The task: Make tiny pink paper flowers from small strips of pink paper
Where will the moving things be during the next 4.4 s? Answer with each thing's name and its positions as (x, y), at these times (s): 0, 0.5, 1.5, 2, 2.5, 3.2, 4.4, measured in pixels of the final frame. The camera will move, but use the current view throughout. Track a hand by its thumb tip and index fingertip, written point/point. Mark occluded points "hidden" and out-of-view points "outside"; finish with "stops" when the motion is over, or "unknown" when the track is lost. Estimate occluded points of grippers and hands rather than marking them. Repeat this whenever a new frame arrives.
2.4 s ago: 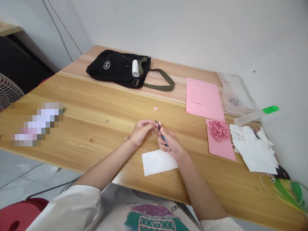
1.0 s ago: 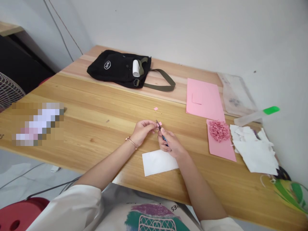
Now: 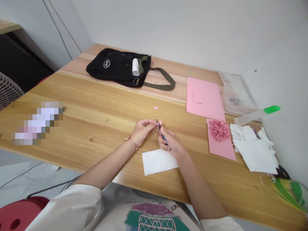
small blue-handled snips: (162, 134) (162, 134) (162, 134) (164, 134) (169, 128) (168, 129) (162, 133)
tiny pink paper piece: (160, 123) (160, 123) (160, 123) (155, 120) (160, 127) (162, 129) (157, 122)
left hand: (159, 124)/(158, 126) (159, 124)/(157, 126) (159, 124)/(158, 126) (154, 121)/(153, 122) (158, 128)/(158, 129) (162, 130)/(163, 127) (156, 122)/(157, 123)
right hand: (161, 127)/(161, 136) (161, 127)/(161, 136) (162, 127)/(162, 136) (164, 125)/(159, 131) (162, 126)/(164, 130) (161, 129)/(161, 131) (162, 126)/(157, 133)

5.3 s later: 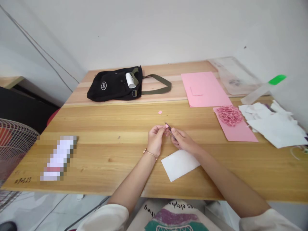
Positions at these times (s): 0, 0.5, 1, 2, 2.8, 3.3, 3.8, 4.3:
small blue-handled snips: (172, 133) (172, 134) (171, 133) (171, 132) (171, 132) (170, 132) (172, 134) (178, 131)
right hand: (171, 128)/(169, 136) (172, 127)/(171, 137) (170, 128)/(171, 137) (169, 129)/(171, 137) (170, 128)/(173, 137) (169, 128)/(172, 137) (170, 127)/(171, 137) (177, 123)/(174, 131)

